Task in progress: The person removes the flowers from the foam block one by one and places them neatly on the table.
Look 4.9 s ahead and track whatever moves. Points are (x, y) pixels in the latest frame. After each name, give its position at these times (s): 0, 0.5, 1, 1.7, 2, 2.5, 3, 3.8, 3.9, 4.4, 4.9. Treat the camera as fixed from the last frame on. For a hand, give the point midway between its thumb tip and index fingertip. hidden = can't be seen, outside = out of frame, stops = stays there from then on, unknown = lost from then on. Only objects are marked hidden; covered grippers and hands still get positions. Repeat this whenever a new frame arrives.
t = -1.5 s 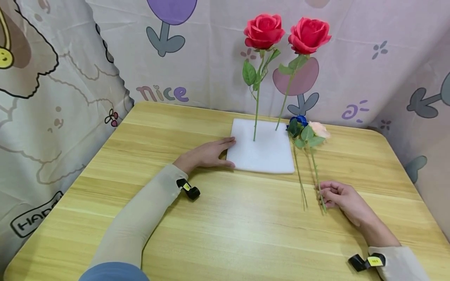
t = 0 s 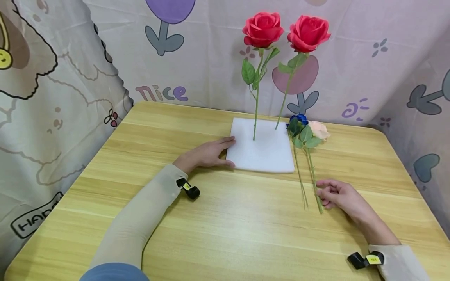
right hand: (315, 190) (315, 189) (315, 188) (314, 180) (306, 174) (295, 159) (286, 151) (273, 141) (272, 141) (266, 136) (263, 131)

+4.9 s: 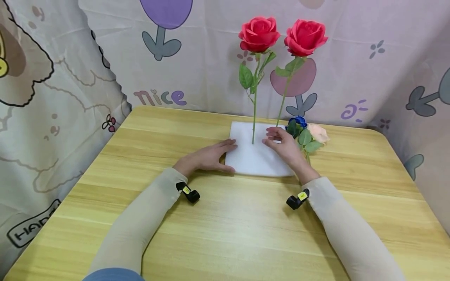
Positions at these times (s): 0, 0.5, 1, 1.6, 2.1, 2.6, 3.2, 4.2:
right hand: (261, 134) (254, 131) (249, 130) (248, 136) stops

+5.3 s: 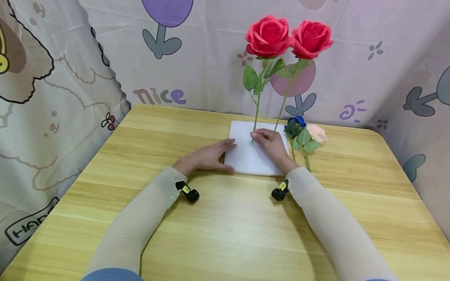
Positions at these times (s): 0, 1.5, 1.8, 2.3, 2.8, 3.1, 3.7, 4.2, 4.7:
red rose with many leaves: (262, 81) (261, 69) (259, 70) (269, 72) (286, 74) (303, 78) (327, 83) (348, 89) (356, 99)
right hand: (248, 133) (253, 131) (254, 134) (260, 138) (272, 143) (285, 146) (304, 158) (315, 165) (326, 170)

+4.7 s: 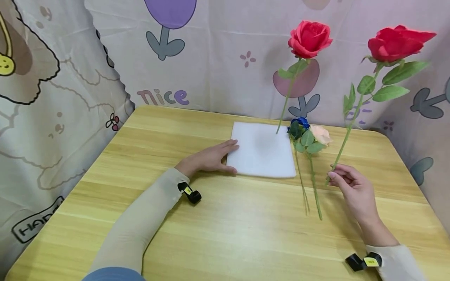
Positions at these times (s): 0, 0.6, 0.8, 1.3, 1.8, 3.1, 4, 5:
red rose with many leaves: (361, 101) (345, 125) (342, 132) (343, 152) (336, 162) (327, 158) stops
right hand: (330, 173) (335, 186) (337, 194) (345, 207) (344, 213) (341, 206) (341, 198) (318, 172)

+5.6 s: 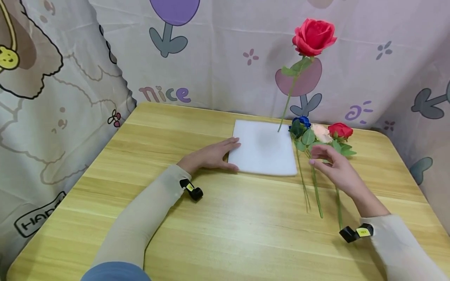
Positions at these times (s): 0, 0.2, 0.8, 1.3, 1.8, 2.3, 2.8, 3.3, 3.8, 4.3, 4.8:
right hand: (308, 154) (306, 149) (298, 136) (292, 130) (284, 125) (280, 122) stops

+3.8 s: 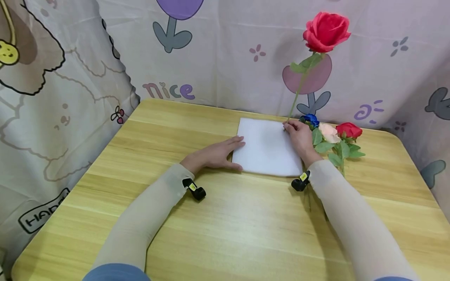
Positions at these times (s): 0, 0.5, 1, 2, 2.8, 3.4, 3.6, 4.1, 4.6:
red rose with few leaves: (306, 73) (311, 71) (312, 71) (307, 62) (311, 60) (319, 64) (323, 68) (336, 75) (358, 86)
right hand: (282, 123) (283, 123) (284, 122) (288, 118) (293, 121) (302, 127) (305, 130) (314, 140) (329, 151)

